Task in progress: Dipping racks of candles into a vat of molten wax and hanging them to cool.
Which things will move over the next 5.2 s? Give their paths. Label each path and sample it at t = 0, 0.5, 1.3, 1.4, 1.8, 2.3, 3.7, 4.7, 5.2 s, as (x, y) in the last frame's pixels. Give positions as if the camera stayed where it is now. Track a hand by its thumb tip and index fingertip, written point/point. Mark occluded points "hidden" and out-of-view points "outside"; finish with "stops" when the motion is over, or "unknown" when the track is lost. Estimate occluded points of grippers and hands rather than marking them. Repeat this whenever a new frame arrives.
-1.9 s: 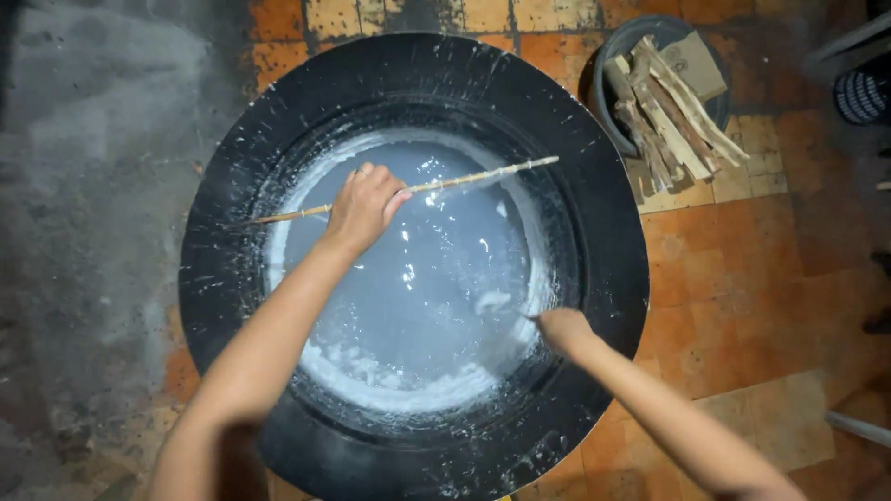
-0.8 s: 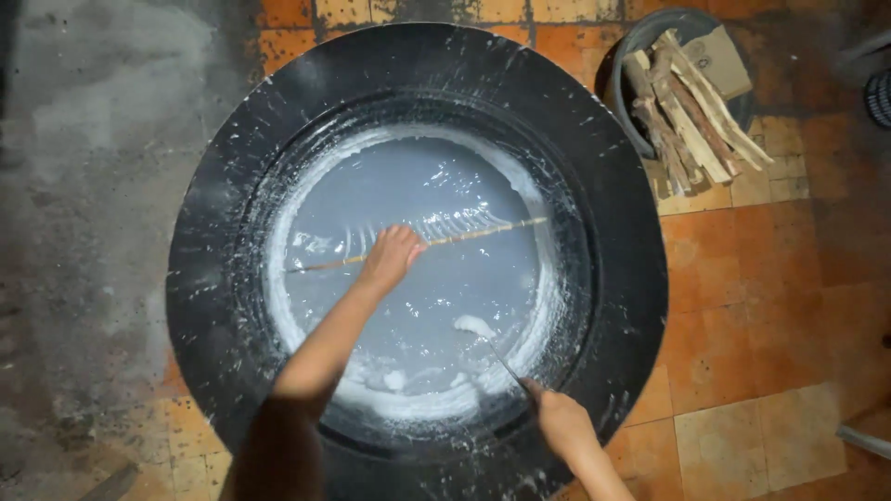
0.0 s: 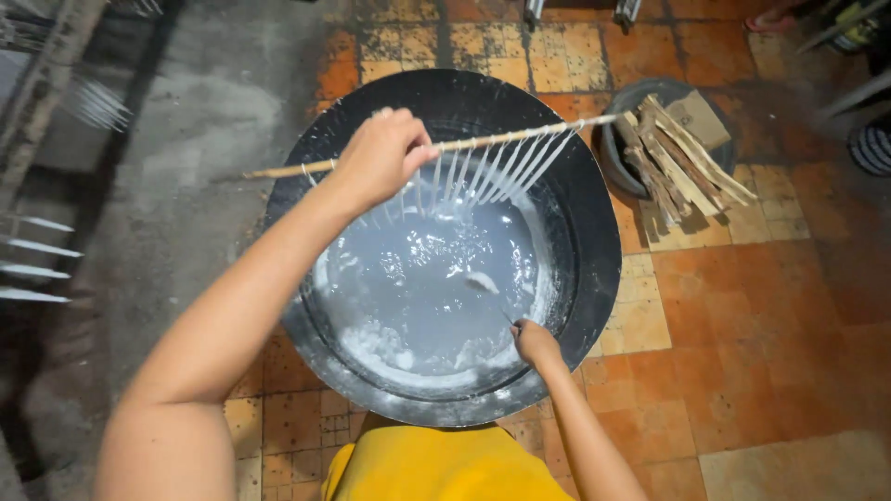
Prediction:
wooden rod with hanging white candles: (434, 149) (406, 103) (367, 104) (369, 109) (385, 126) (398, 136) (404, 160) (409, 160) (413, 153)
wax-coated metal ladle: (497, 302) (506, 284) (570, 251) (566, 234) (553, 238) (520, 223) (488, 231) (485, 225) (491, 243)
left hand: (434, 156)/(420, 156) (405, 109)/(382, 108) (372, 109)/(348, 116) (374, 114)/(352, 121) (385, 130)/(363, 141) (398, 140)/(379, 147) (406, 164)/(387, 174) stops
right hand: (512, 329)/(515, 329) (520, 312)/(519, 314) (502, 311)/(497, 339) (495, 282)/(488, 320) (419, 236)/(416, 234) (395, 218)/(402, 201) (390, 226)/(396, 210) (392, 222)/(398, 207) (402, 246)/(414, 228)

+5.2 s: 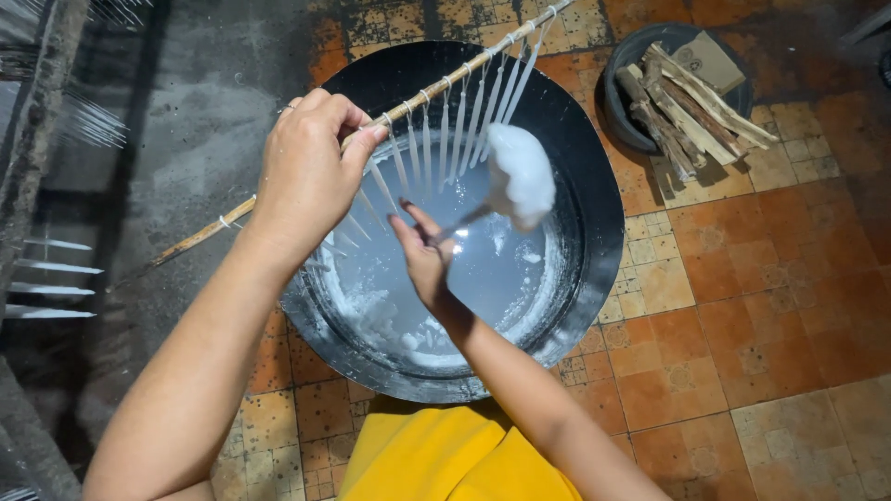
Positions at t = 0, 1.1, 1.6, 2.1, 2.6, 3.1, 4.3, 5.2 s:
wooden rod with hanging white candles: (381, 122) (339, 87) (340, 93) (379, 130) (422, 186) (432, 238) (407, 96) (331, 40)
wax-coated metal ladle: (484, 210) (430, 201) (444, 218) (476, 217) (494, 276) (501, 286) (504, 262) (502, 219)
left hand: (380, 130)/(363, 142) (343, 90)/(331, 93) (341, 102)/(330, 99) (382, 136)/(373, 133) (419, 190)/(415, 190) (436, 239)/(433, 237) (413, 101)/(398, 104) (334, 41)/(313, 49)
right hand: (394, 223)/(405, 204) (439, 229)/(437, 220) (472, 226)/(476, 234) (494, 230)/(493, 235) (528, 312)/(523, 315) (519, 323)/(523, 332) (516, 297)/(520, 300) (518, 248)/(518, 239)

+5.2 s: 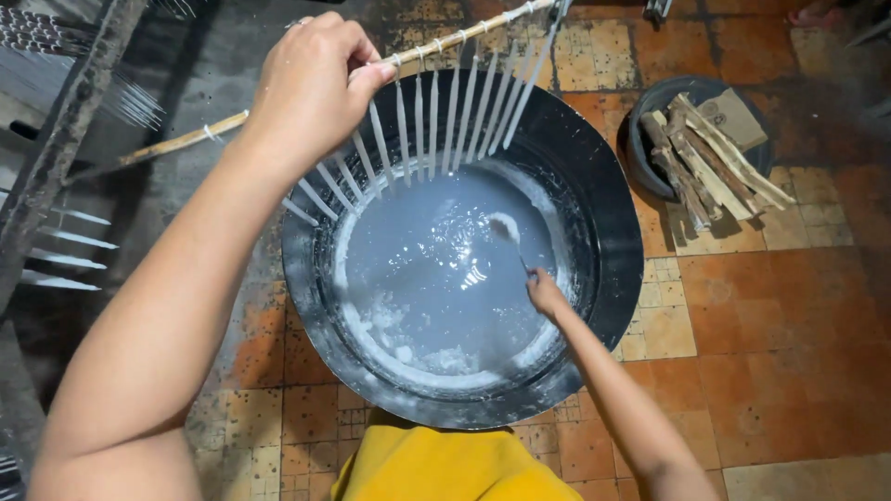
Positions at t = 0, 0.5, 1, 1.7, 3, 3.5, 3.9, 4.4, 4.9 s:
wooden rod with hanging white candles: (387, 67) (357, 75) (374, 97) (432, 155) (447, 240) (457, 211) (459, 123) (454, 95) (480, 113)
wax-coated metal ladle: (517, 249) (470, 197) (431, 279) (501, 261) (502, 308) (512, 308) (510, 306) (519, 308) (525, 309)
left hand: (389, 69)/(368, 73) (363, 75)/(347, 83) (380, 98)/(363, 104) (430, 161)/(424, 157) (449, 241)/(445, 243) (458, 214)/(451, 215) (479, 128)/(460, 127) (478, 99)/(450, 91) (502, 123)/(473, 116)
right hand: (529, 279)/(529, 270) (474, 223)/(470, 216) (472, 287)/(455, 282) (520, 278)/(519, 282) (528, 352)/(519, 352) (520, 351)/(519, 349) (520, 344)/(521, 349) stops

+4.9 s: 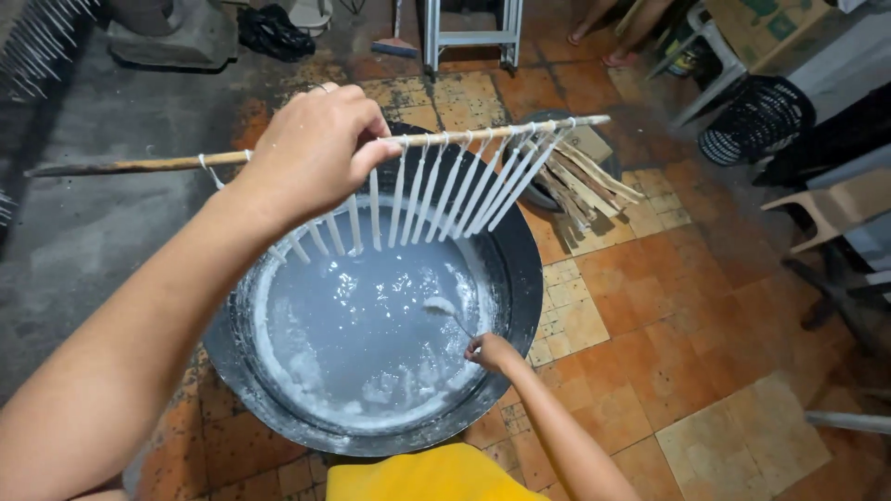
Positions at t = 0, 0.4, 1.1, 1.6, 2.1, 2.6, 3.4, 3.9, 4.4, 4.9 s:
wooden rod with hanging white candles: (383, 143) (381, 146) (337, 131) (320, 152) (330, 179) (352, 231) (369, 288) (373, 263) (396, 207) (372, 112)
wax-coated metal ladle: (457, 321) (450, 316) (407, 239) (359, 316) (421, 247) (432, 311) (441, 327) (436, 328) (444, 336) (448, 329)
left hand: (403, 148)/(378, 147) (403, 148)/(381, 150) (347, 134)/(332, 129) (332, 152)/(317, 150) (336, 185)/(326, 182) (354, 233)/(348, 234) (373, 289)/(368, 288) (377, 262)/(372, 264) (398, 212)/(382, 209) (398, 117)/(373, 114)
right hand: (462, 355)/(466, 359) (458, 349)/(456, 354) (411, 264)/(409, 257) (387, 325)/(380, 325) (433, 271)/(430, 266) (455, 322)/(450, 326) (463, 366)/(468, 361) (454, 371)/(463, 364) (461, 372)/(467, 366) (459, 365)/(470, 360)

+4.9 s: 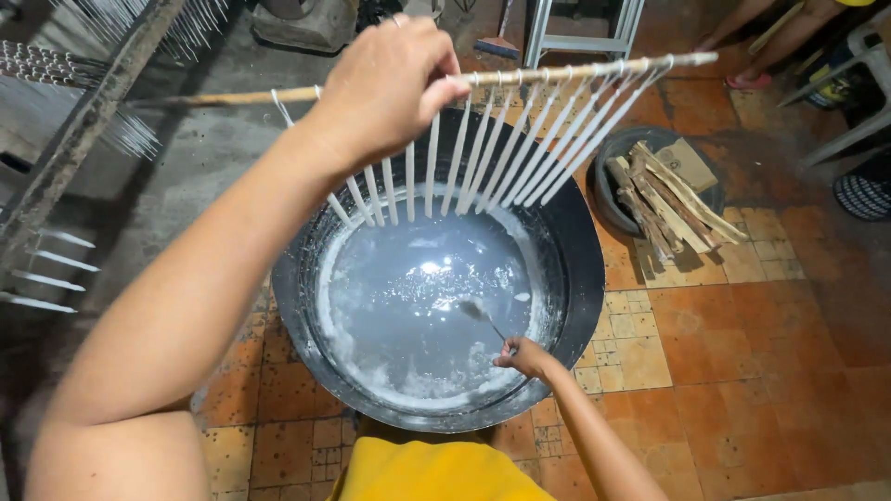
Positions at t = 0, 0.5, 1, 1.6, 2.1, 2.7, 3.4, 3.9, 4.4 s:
wooden rod with hanging white candles: (445, 84) (420, 42) (431, 153) (430, 252) (433, 270) (446, 236) (461, 155) (450, 150) (453, 165)
wax-coated metal ladle: (490, 324) (495, 319) (489, 326) (480, 315) (480, 316) (476, 318) (475, 326) (475, 334) (477, 334)
left hand: (470, 91)/(446, 86) (440, 44)/(419, 46) (430, 156)/(420, 153) (431, 255)/(429, 252) (436, 271)/(432, 271) (447, 235)/(440, 240) (470, 162)/(456, 157) (468, 149)/(444, 149) (475, 167)/(452, 166)
right hand: (494, 362)/(505, 359) (498, 355)/(503, 353) (491, 360)/(498, 359) (489, 358)/(496, 355) (488, 357)/(496, 355) (484, 360)/(494, 361) (484, 369)/(488, 367) stops

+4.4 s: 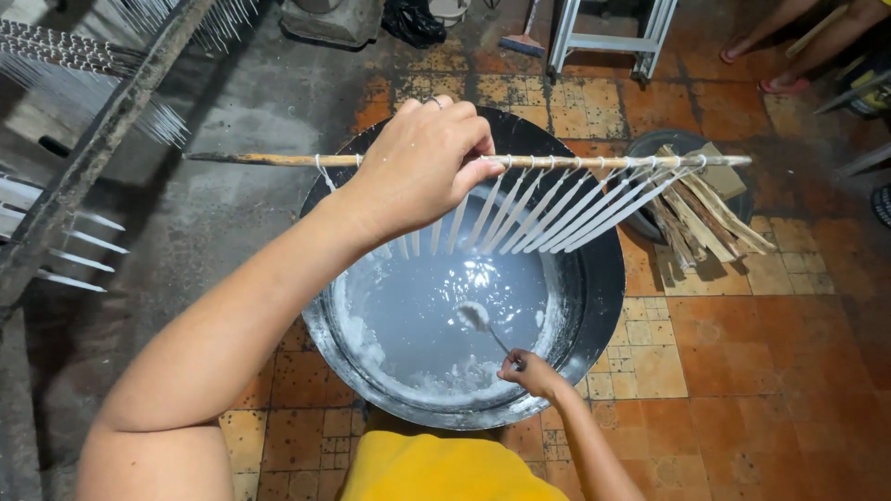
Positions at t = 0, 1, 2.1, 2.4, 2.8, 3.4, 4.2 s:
wooden rod with hanging white candles: (480, 163) (485, 148) (447, 115) (423, 122) (416, 140) (433, 198) (439, 259)
wax-coated metal ladle: (493, 334) (493, 337) (480, 229) (429, 275) (453, 281) (503, 302) (501, 330)
left hand: (503, 165)/(479, 164) (505, 152)/(483, 150) (453, 120)/(438, 113) (433, 126)/(420, 119) (424, 145)/(414, 141) (433, 203)/(427, 201) (441, 261)/(436, 260)
right hand: (498, 374)/(503, 374) (499, 376)/(505, 376) (475, 247)/(478, 242) (439, 288)/(434, 283) (483, 284)/(479, 288) (520, 316)/(519, 321) (542, 357)/(539, 368)

